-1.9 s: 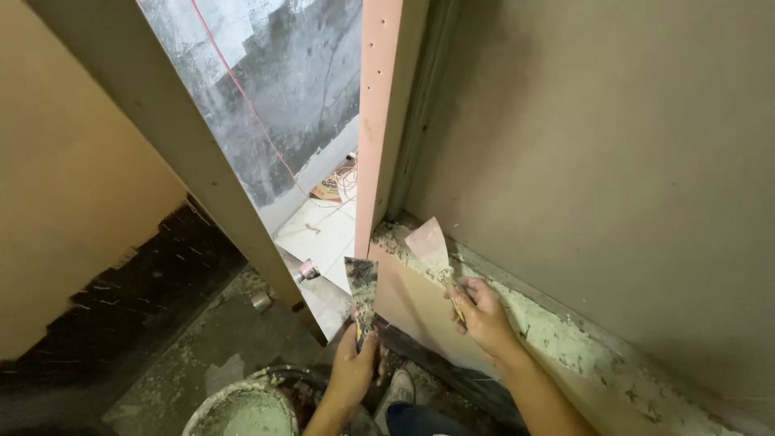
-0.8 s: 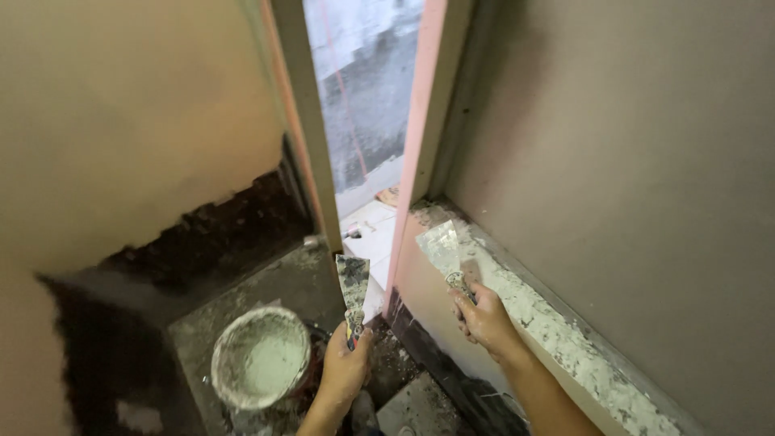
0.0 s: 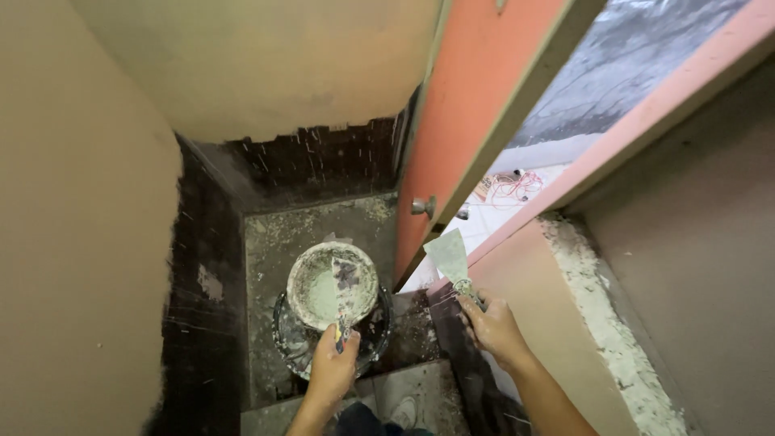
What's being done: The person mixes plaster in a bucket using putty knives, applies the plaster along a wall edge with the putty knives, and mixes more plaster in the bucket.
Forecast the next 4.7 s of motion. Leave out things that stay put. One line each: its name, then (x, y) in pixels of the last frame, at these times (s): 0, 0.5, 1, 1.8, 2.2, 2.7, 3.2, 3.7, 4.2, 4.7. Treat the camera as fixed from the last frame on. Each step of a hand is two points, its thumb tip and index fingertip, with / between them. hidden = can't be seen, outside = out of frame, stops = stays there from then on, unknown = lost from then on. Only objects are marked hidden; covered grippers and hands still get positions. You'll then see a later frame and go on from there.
putty knife with red and black handle: (345, 297) (305, 302) (301, 284) (307, 290) (309, 284) (306, 281) (322, 271) (325, 277) (342, 269) (312, 270)
wide putty knife with yellow and black handle: (455, 266) (379, 288) (341, 286) (331, 285) (332, 282) (336, 282) (346, 298) (347, 299) (348, 300) (339, 289)
left hand: (356, 333)/(354, 339) (309, 325)/(306, 327) (297, 305)/(293, 301) (299, 308)/(286, 292) (300, 303)/(286, 289) (295, 299)/(293, 291) (321, 282)/(311, 266) (356, 282)/(357, 274) (346, 280)/(342, 267) (308, 274)/(309, 263)
right hand: (460, 297)/(460, 309) (388, 306)/(394, 307) (355, 294)/(357, 290) (354, 298)/(348, 285) (346, 293)/(345, 282) (347, 298)/(345, 288) (347, 303)/(355, 309) (343, 315)/(348, 319) (350, 313)/(350, 304) (350, 305)/(350, 295)

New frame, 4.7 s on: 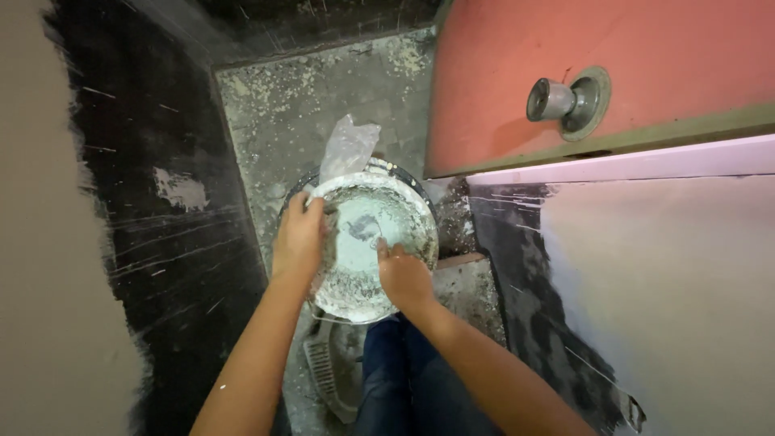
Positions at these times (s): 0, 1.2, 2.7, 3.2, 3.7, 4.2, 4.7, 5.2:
putty knife with red and black handle: (325, 218) (314, 228) (312, 225) (311, 223) (311, 223) (309, 227) stops
wide putty knife with yellow and black handle: (369, 233) (370, 231) (376, 236) (362, 237) (349, 248) (354, 269) (363, 249) (370, 235)
left hand: (319, 225)/(318, 206) (326, 228)/(307, 215) stops
right hand: (388, 259)/(386, 240) (393, 257)/(386, 232) (393, 265)/(391, 245) (382, 262)/(380, 249) (369, 274)/(363, 251) (366, 278)/(375, 279) (386, 261)/(382, 254) (404, 250)/(402, 236)

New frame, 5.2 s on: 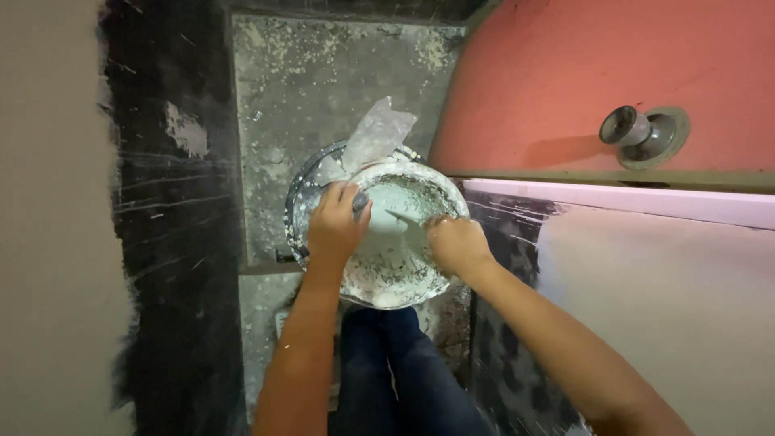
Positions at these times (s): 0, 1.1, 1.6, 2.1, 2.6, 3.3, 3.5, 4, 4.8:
wide putty knife with yellow and black handle: (408, 219) (402, 247) (390, 250) (418, 251) (412, 263) (408, 252) (407, 258) (420, 263) (421, 276)
right hand: (441, 240)/(439, 226) (426, 262)/(430, 261) (406, 268)/(412, 270) (440, 265)/(447, 263) (435, 279)/(438, 281) (430, 265)/(431, 266) (427, 270)/(439, 266) (448, 274)/(449, 269) (453, 289)/(456, 292)

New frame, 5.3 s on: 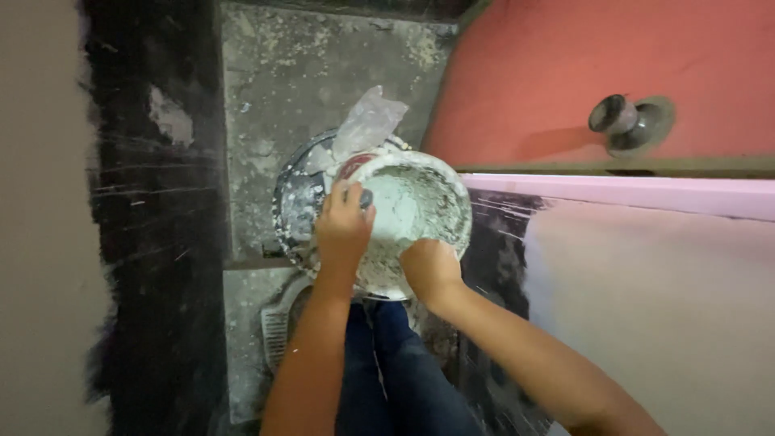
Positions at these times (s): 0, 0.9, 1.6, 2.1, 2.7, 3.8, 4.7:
putty knife with red and black handle: (364, 199) (355, 200) (356, 195) (356, 202) (359, 210) (360, 214) (375, 198)
wide putty knife with yellow and black handle: (395, 247) (395, 265) (402, 220) (387, 217) hidden (379, 243) (442, 239)
white plaster bucket: (397, 225) (394, 226) (392, 220) (389, 224) (385, 234) (385, 221) (410, 193)
right hand: (419, 263)/(420, 266) (424, 269)/(426, 273) (424, 230)/(428, 233) (408, 230)/(416, 232) (378, 237)/(382, 236) (385, 232)/(402, 218) (468, 256)/(468, 267)

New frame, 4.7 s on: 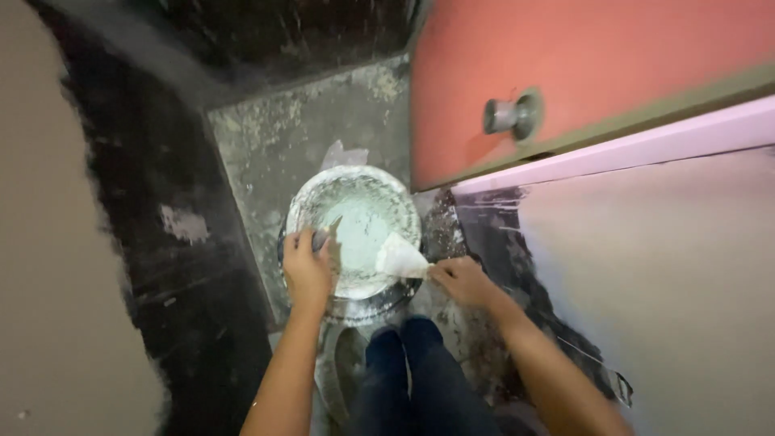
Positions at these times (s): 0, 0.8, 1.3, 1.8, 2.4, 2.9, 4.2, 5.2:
putty knife with red and black handle: (328, 245) (333, 247) (325, 269) (326, 275) (358, 283) (428, 290) outside outside
wide putty knife with yellow and black handle: (406, 260) (399, 249) (398, 256) (411, 273) (471, 299) (585, 338) outside outside
left hand: (326, 241)/(314, 231) (329, 262)/(312, 263) (313, 288)/(294, 294) (300, 301)/(304, 301) (332, 315)/(344, 306) (416, 333)/(411, 313) outside outside
right hand: (430, 270)/(439, 279) (420, 267)/(422, 277) (419, 273)/(416, 284) (431, 292)/(425, 310) (497, 327)/(489, 353) (608, 378)/(577, 396) outside outside

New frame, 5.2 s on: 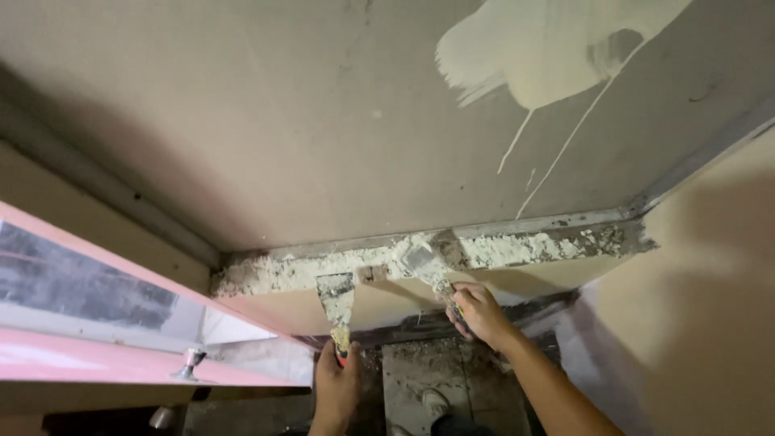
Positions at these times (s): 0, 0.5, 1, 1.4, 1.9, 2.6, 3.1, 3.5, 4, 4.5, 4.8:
putty knife with red and black handle: (339, 317) (378, 307) (406, 294) (410, 286) (410, 292) (409, 292) (409, 290) (410, 290) (409, 289) (413, 285) (414, 285)
wide putty knife with yellow and black handle: (427, 268) (480, 274) (472, 257) (467, 256) (465, 258) (468, 256) (468, 257) (470, 254) (466, 257) (471, 254) (475, 257)
left hand: (355, 345)/(354, 344) (390, 335)/(386, 338) (417, 320)/(413, 322) (423, 311)/(420, 315) (422, 317)/(420, 316) (422, 316)/(419, 320) (422, 315)/(419, 320) (421, 316)/(420, 319) (421, 315)/(418, 318) (424, 308)/(421, 314) (425, 309)/(422, 314)
right hand: (455, 292)/(444, 304) (498, 304)/(484, 308) (487, 288)/(490, 274) (481, 288)/(487, 267) (481, 292)/(488, 270) (483, 290)/(489, 269) (485, 289)/(489, 270) (486, 288)/(491, 266) (484, 290)/(488, 271) stops

